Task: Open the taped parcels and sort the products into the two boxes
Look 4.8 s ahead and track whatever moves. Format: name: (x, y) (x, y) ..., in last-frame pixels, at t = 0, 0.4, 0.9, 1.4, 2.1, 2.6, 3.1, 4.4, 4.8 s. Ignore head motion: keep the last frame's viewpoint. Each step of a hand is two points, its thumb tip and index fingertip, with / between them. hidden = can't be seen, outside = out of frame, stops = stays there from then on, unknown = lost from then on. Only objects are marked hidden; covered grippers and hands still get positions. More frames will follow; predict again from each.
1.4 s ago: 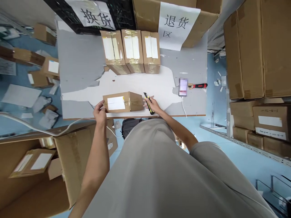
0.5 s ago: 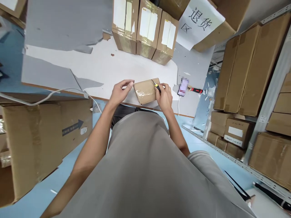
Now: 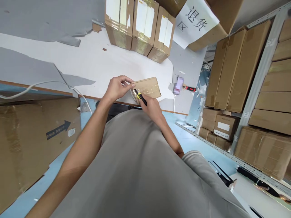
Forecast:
small taped cardboard parcel: (146, 90) (147, 89) (146, 90) (140, 89) (128, 86) stops
black and yellow utility knife: (140, 97) (138, 97) (140, 106) (157, 91) (147, 90) (145, 87) (146, 90) stops
left hand: (135, 85)/(133, 83) (135, 86)/(134, 83) (133, 86)/(132, 84) (126, 84)/(124, 81) (144, 91)/(141, 86) (142, 89)/(141, 86) stops
right hand: (139, 99)/(136, 95) (138, 99)/(135, 98) (141, 107)/(138, 107) (155, 93)/(154, 93) (147, 91)/(144, 89) (147, 91)/(144, 89) (148, 94)/(146, 90) (146, 95)/(144, 94) (147, 96)/(144, 95)

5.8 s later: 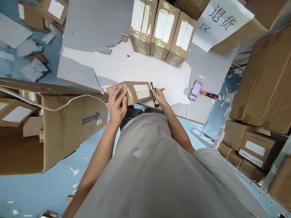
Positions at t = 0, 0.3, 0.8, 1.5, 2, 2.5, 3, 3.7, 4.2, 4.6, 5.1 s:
small taped cardboard parcel: (131, 93) (143, 90) (155, 94) (157, 94) (157, 93) (156, 92) (143, 89) (143, 89) (143, 85) (153, 88) (153, 89)
black and yellow utility knife: (154, 95) (164, 94) (173, 95) (149, 95) (176, 96) (178, 95) (169, 93) (165, 97) (166, 93) (166, 88) (155, 93)
left hand: (126, 97)/(127, 91) (133, 94)/(129, 89) (145, 96)/(143, 90) (146, 96)/(145, 92) (144, 95)/(144, 91) (144, 93)/(143, 89) (132, 88)/(127, 86) (130, 89)/(127, 85) (125, 88)/(124, 84) (142, 85)/(140, 83) (143, 83)/(140, 82)
right hand: (153, 90)/(150, 89) (163, 90)/(161, 90) (172, 94)/(171, 89) (154, 98)/(150, 95) (176, 97)/(173, 96) (179, 96)/(175, 93) (170, 94)/(164, 90) (166, 93)/(162, 93) (165, 87)/(161, 88) (166, 89)/(164, 85) (154, 93)/(153, 90)

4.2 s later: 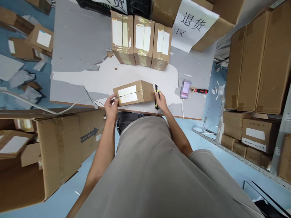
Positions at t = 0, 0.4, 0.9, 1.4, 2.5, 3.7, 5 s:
small taped cardboard parcel: (134, 93) (143, 94) (143, 95) (144, 94) (144, 95) stops
black and yellow utility knife: (157, 97) (155, 92) (144, 98) (133, 101) hidden (157, 97) (156, 92)
left hand: (117, 99)/(116, 95) (132, 93)/(131, 92) (133, 91)/(130, 90) (131, 92)/(131, 90) (130, 93)/(131, 92) (137, 91)/(130, 92) (137, 90)/(129, 92)
right hand: (155, 91)/(152, 92) (155, 93)/(153, 89) (144, 99)/(143, 95) (133, 102)/(135, 104) unknown

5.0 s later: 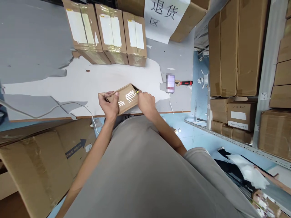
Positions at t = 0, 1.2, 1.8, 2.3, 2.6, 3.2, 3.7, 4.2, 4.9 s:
small taped cardboard parcel: (124, 99) (125, 93) (114, 96) (115, 101) (115, 101) (115, 102) (115, 99) (115, 100) (117, 101)
black and yellow utility knife: (138, 92) hidden (153, 97) stops
green, white and pink product box: hidden hidden (119, 101) (119, 101) (119, 101) (119, 101) (119, 101) (119, 101) (131, 100)
left hand: (116, 93)/(107, 96) (98, 93)/(108, 98) (98, 98)/(101, 98) (107, 109)/(104, 103) (111, 114)/(103, 101) (114, 112)/(111, 98) (114, 108)/(111, 99) (109, 107)/(102, 98) (132, 99)/(135, 93)
right hand: (142, 97)/(139, 96) (144, 81)/(146, 84) (138, 90)/(138, 96) (133, 92)/(132, 89) (130, 80)/(135, 88) (127, 87)/(128, 87) (128, 105)/(132, 89) (133, 105)/(136, 91) (135, 109)/(134, 92)

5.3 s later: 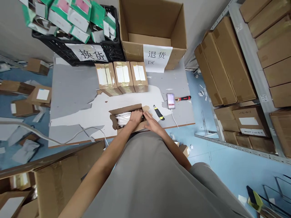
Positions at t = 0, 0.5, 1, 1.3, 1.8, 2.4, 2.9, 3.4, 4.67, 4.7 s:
green, white and pink product box: (139, 116) (131, 112) (109, 108) (76, 109) (66, 120) (68, 109) (83, 104) (73, 117) (119, 40) (119, 35)
left hand: (140, 117)/(141, 112) (133, 116)/(135, 111) (114, 98)/(113, 91) (75, 79)/(83, 76) (78, 85)/(87, 78) (85, 86)/(88, 89) (84, 84)/(88, 83) (90, 90)/(95, 81) (133, 83)/(130, 80) (132, 80)/(130, 77)
right hand: (143, 126)/(141, 111) (141, 123)/(141, 109) (126, 118)/(131, 100) (119, 115)/(120, 98) (122, 114)/(118, 111) (122, 117)/(121, 101) (130, 106)/(129, 100) (130, 107)/(127, 113) (134, 80)/(139, 75) (133, 76)/(138, 71)

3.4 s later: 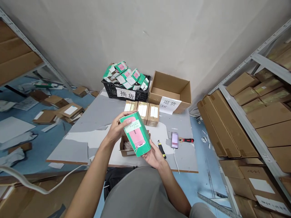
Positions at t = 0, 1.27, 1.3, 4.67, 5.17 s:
green, white and pink product box: (136, 134) (154, 116) (155, 114) hidden hidden
left hand: (132, 120)/(133, 115) (152, 119)/(149, 116) (152, 117)/(150, 114) outside (139, 173)/(139, 166)
right hand: (146, 136)/(141, 141) (154, 117)/(156, 114) (154, 115)/(157, 112) outside (155, 170)/(155, 168)

